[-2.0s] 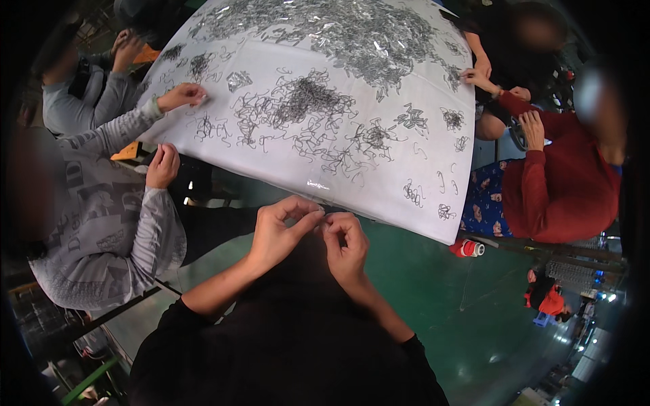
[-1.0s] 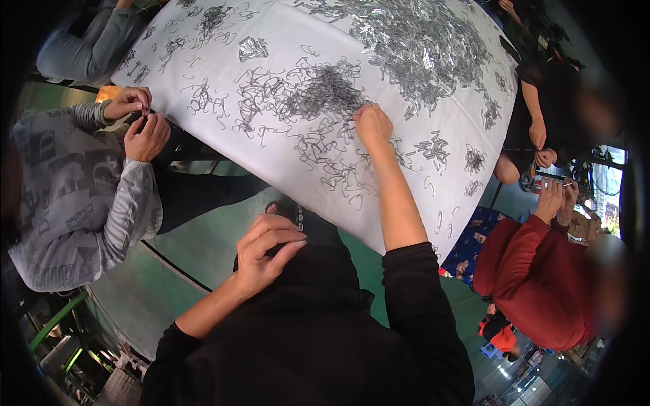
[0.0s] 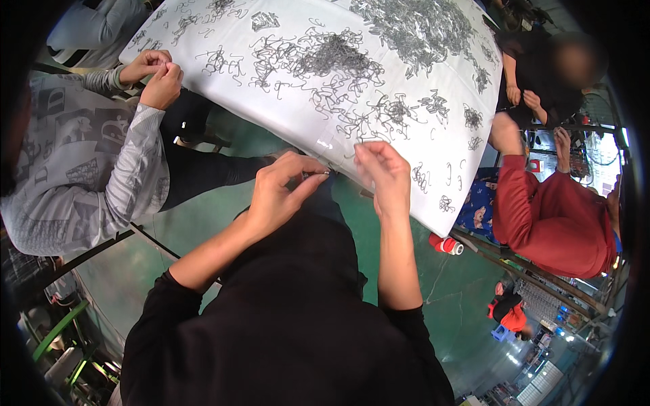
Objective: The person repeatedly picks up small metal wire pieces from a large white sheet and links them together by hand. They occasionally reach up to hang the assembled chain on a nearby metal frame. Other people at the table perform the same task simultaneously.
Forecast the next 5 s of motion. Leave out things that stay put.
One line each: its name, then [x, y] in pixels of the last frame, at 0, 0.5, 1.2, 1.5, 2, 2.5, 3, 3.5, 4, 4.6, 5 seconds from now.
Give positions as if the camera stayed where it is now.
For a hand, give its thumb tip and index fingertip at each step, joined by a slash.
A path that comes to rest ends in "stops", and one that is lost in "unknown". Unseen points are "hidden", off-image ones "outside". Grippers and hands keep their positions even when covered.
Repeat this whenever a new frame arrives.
linked metal wire chain: [327, 173] [342, 176] [368, 163] [366, 168] [336, 183] [327, 178] [329, 152] [328, 147] [337, 174] [348, 181] [351, 165]
small bent wire hook: [351, 151] [348, 174] hidden hidden hidden hidden hidden hidden hidden hidden hidden
small flat metal piece: hidden hidden [403, 70] [401, 76] [343, 165] [329, 166] hidden hidden hidden hidden hidden
small bent wire hook: hidden hidden hidden hidden hidden hidden hidden [357, 83] [365, 134] [357, 182] hidden
left hand: [320, 177]/[322, 169] [329, 183]/[338, 167] [401, 83]/[400, 77] [397, 86]/[395, 80] [337, 169]/[340, 162] [323, 172]/[326, 164] [330, 176]/[332, 166] [337, 175]/[339, 164] [329, 178]/[333, 168] [335, 180]/[344, 165] [395, 80]/[392, 75]
right hand: [360, 147]/[357, 149] [355, 178]/[351, 178] [368, 189]/[374, 183] [361, 188]/[367, 183] [341, 187]/[346, 186] [329, 182]/[334, 181] [367, 105]/[369, 106] [358, 82]/[362, 83] [372, 128]/[375, 122] [363, 189]/[381, 185] [354, 193]/[367, 191]

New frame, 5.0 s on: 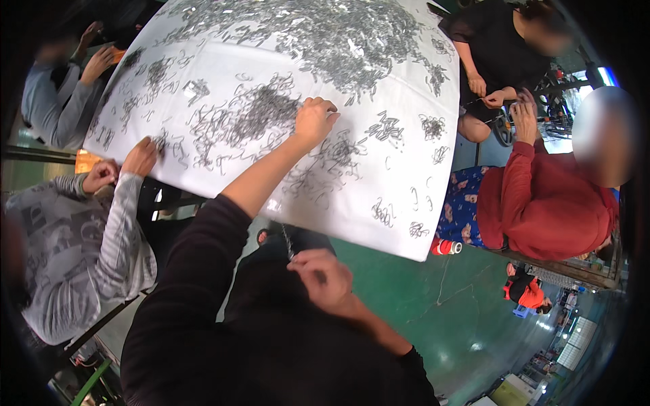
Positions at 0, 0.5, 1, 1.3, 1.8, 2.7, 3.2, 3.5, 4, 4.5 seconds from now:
linked metal wire chain: [287, 242] [291, 239] [278, 272] [272, 276] [249, 252] [256, 238] [246, 246] [263, 262] [279, 260] [290, 241]
small flat metal piece: hidden [341, 105] [278, 259] [270, 267] hidden hidden hidden hidden hidden hidden
small bent wire hook: hidden hidden hidden hidden hidden [316, 109] [317, 115] [289, 224] [285, 252] hidden
left hand: [336, 116]/[333, 111] [340, 115]/[338, 108] [273, 262]/[274, 256] [266, 273]/[266, 266] [246, 275]/[241, 269] [260, 263]/[256, 258] [257, 269]/[254, 265] [259, 267]/[256, 261] [273, 264]/[272, 253] [344, 116]/[343, 111]
right hand: [297, 266]/[305, 265] [289, 270]/[295, 269] [285, 274]/[292, 278] [276, 278]/[284, 283] [342, 182]/[345, 178] [317, 107]/[321, 106] [316, 113]/[320, 108] [293, 220]/[304, 201] [286, 264]/[302, 257] [291, 269]/[304, 269]

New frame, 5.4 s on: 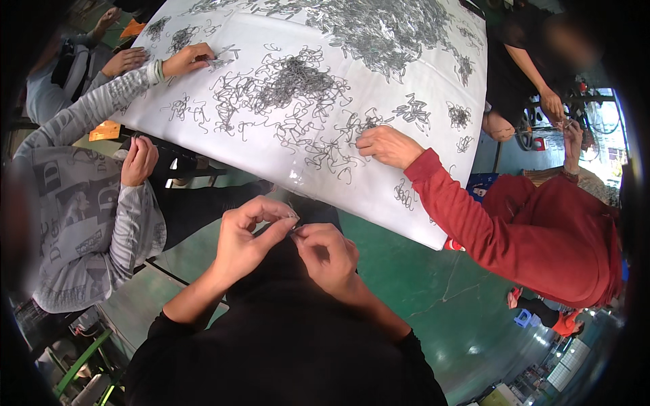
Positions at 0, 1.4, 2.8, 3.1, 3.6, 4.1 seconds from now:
linked metal wire chain: [295, 230] [272, 194] [276, 231] hidden hidden hidden
left hand: [289, 220]/[290, 213] [290, 227]/[284, 218] [281, 243]/[277, 237] [273, 240]/[269, 235] [274, 231]/[270, 224] [268, 226]/[264, 219]
right hand: [295, 238]/[308, 239] [319, 70]/[316, 60] [353, 106]/[341, 102] [359, 115]/[351, 110] [332, 116]/[325, 111] [320, 109]/[319, 104]

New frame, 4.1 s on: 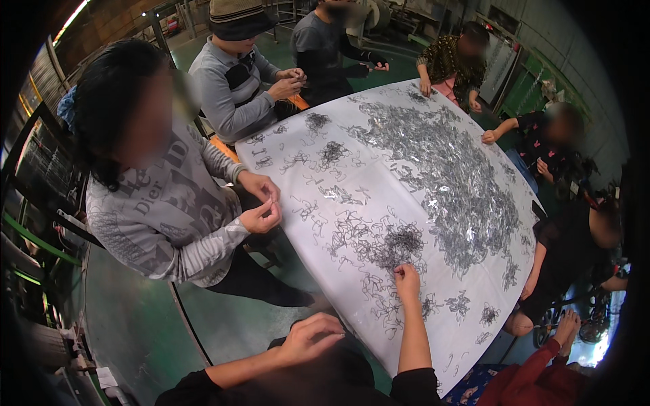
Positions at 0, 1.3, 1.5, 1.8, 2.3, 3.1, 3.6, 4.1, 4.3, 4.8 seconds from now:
linked metal wire chain: hidden hidden [327, 330] [329, 322] [333, 321] [328, 343] [293, 364] [224, 384] [189, 398] outside
small bent wire hook: hidden hidden hidden hidden [389, 267] [331, 340] [293, 362] [221, 378] [186, 391] outside
tangled clump of wire hooks: [391, 271] [387, 262] [397, 271] [407, 278] hidden hidden hidden hidden hidden hidden
left hand: [339, 337]/[341, 332] [327, 335]/[326, 331] [325, 331]/[325, 327] [326, 329]/[325, 325] [329, 332]/[328, 328] [324, 345]/[324, 340] [290, 368]/[285, 362] [230, 388]/[216, 386] [198, 403]/[177, 403] outside
right hand: [396, 274]/[397, 270] [398, 287]/[398, 281] [407, 276]/[403, 266] [417, 272]/[416, 263] [389, 272]/[391, 269] [335, 343]/[334, 337] [302, 363]/[297, 360] [228, 382]/[228, 380] [190, 393]/[190, 392] outside

